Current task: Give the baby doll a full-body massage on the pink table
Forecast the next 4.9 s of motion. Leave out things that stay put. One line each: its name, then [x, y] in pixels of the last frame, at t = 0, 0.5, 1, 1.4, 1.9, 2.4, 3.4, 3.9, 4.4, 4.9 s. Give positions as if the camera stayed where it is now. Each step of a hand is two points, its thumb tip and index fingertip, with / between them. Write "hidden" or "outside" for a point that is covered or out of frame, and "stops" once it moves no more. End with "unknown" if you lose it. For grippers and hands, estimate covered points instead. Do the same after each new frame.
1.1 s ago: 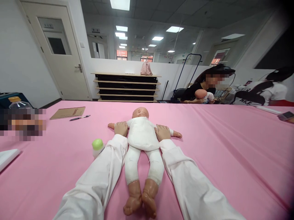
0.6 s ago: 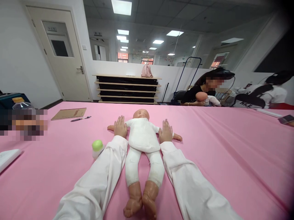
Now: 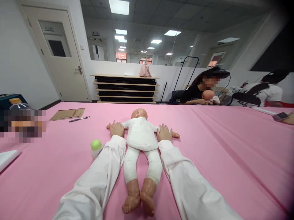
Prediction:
left hand: [121, 125]/[121, 123] [129, 126]/[129, 120] [120, 124]/[119, 123] [128, 125]/[129, 120] [122, 125]/[122, 123] stops
right hand: [159, 129]/[160, 125] [152, 130]/[150, 124] [162, 129]/[165, 123] [153, 130]/[151, 124] [159, 129]/[160, 126] [162, 130]/[163, 128] stops

